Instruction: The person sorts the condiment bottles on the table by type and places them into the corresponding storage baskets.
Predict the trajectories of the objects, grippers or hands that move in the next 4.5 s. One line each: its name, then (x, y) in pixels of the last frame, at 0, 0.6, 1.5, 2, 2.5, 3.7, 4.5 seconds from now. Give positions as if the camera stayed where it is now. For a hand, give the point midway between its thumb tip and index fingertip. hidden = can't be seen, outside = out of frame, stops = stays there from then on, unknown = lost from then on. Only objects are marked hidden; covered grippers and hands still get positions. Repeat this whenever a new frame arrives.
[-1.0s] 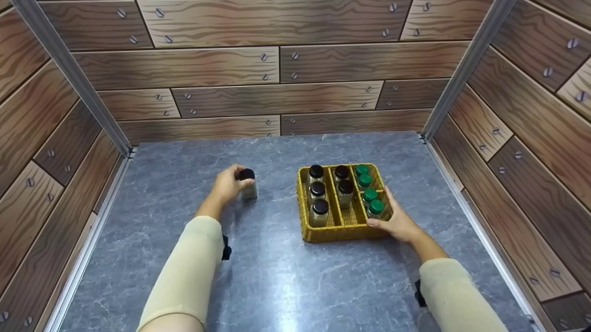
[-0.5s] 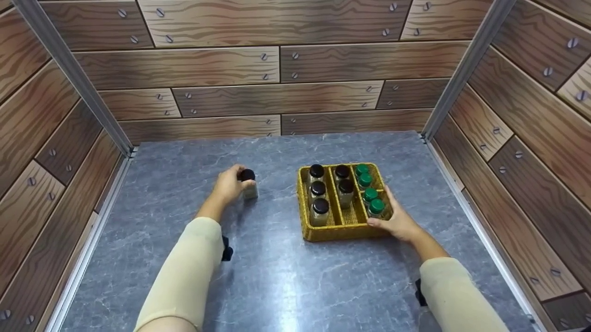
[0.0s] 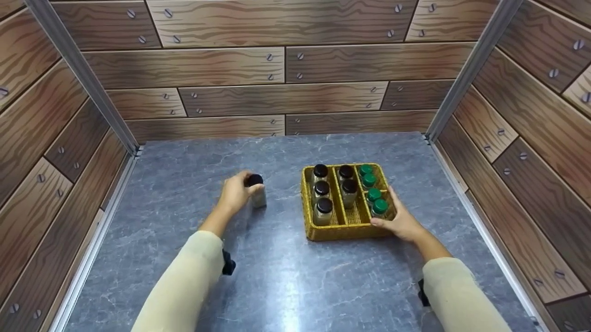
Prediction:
black-capped glass spice bottle: (257, 190) (272, 200) (327, 218) (348, 214) (358, 206) (359, 210) (359, 213)
left hand: (269, 185) (288, 195) (342, 212) (363, 209) (371, 203) (367, 206) (366, 216)

